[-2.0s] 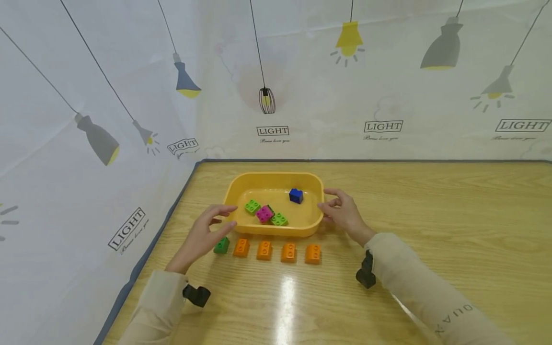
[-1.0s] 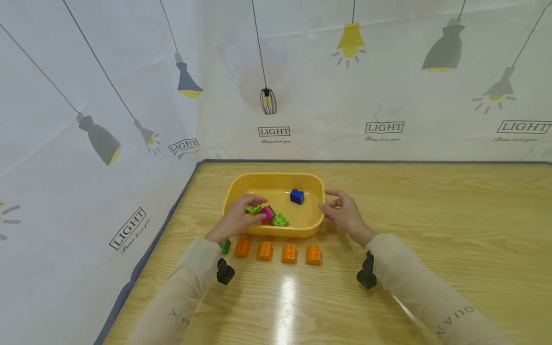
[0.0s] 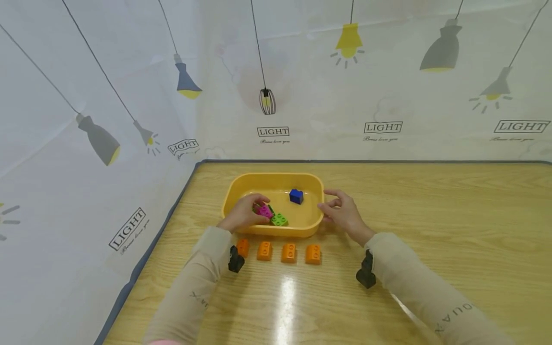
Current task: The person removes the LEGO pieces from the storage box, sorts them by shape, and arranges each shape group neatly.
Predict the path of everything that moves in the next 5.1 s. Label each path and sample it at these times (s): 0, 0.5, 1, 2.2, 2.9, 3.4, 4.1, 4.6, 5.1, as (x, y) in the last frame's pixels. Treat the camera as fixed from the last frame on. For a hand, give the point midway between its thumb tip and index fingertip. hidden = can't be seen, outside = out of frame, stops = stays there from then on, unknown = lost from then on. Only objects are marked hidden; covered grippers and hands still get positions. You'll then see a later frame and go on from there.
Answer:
magenta LEGO brick: (266, 212) (264, 209) (262, 201) (283, 234) (308, 276) (314, 284) stops
left hand: (271, 209) (270, 207) (266, 199) (288, 232) (313, 271) (319, 281) stops

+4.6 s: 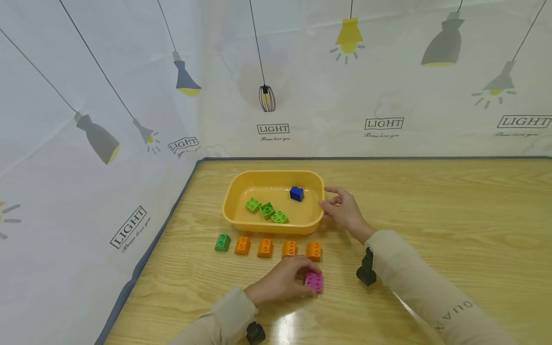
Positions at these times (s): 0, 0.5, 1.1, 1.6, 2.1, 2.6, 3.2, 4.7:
left hand: (318, 277) (318, 276) (311, 266) (295, 230) (286, 210) (282, 206) (286, 209) (287, 209)

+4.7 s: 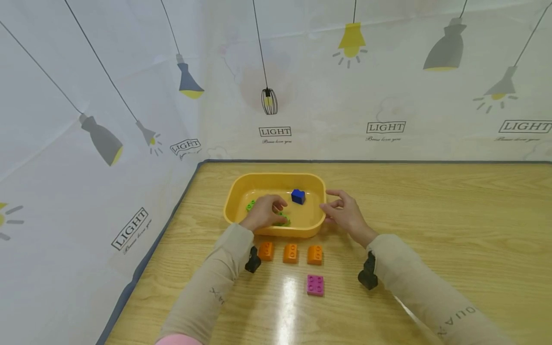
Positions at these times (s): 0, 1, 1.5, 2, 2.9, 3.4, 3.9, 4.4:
lime green LEGO brick: (283, 218) (288, 217) (288, 217) (287, 215) (281, 211) (280, 218) (283, 241) (288, 264)
left hand: (288, 212) (292, 211) (291, 214) (289, 211) (283, 208) (282, 216) (285, 237) (291, 260)

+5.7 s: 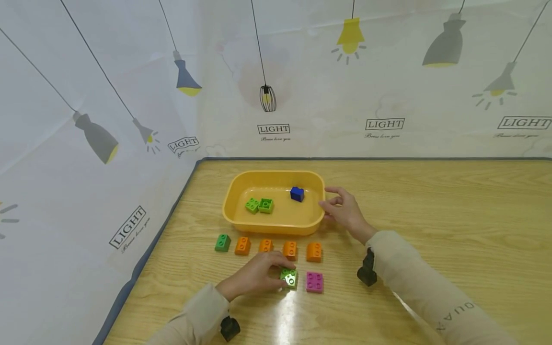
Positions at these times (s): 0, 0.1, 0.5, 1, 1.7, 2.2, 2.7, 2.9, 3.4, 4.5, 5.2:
left hand: (293, 272) (293, 272) (291, 266) (292, 234) (297, 194) (302, 184) (302, 189) (302, 188) (302, 188) (294, 198) (296, 197)

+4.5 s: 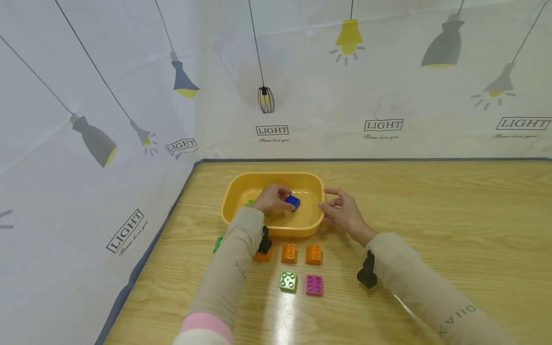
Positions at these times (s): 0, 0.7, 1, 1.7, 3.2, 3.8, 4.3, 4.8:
blue LEGO brick: (292, 202) (293, 201) (288, 199) (277, 203) (265, 275) (262, 278) stops
left hand: (293, 199) (295, 199) (291, 198) (281, 202) (268, 269) (267, 273) stops

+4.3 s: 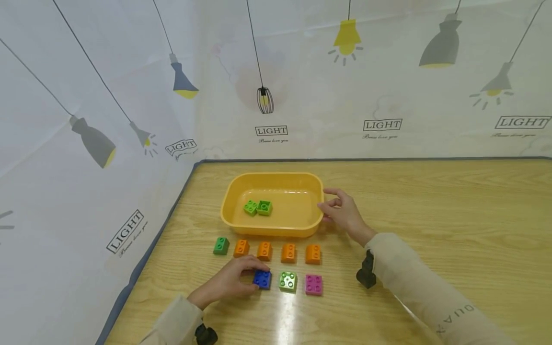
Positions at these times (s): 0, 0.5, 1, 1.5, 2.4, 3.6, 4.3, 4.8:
left hand: (267, 274) (267, 274) (264, 271) (258, 247) (259, 201) stops

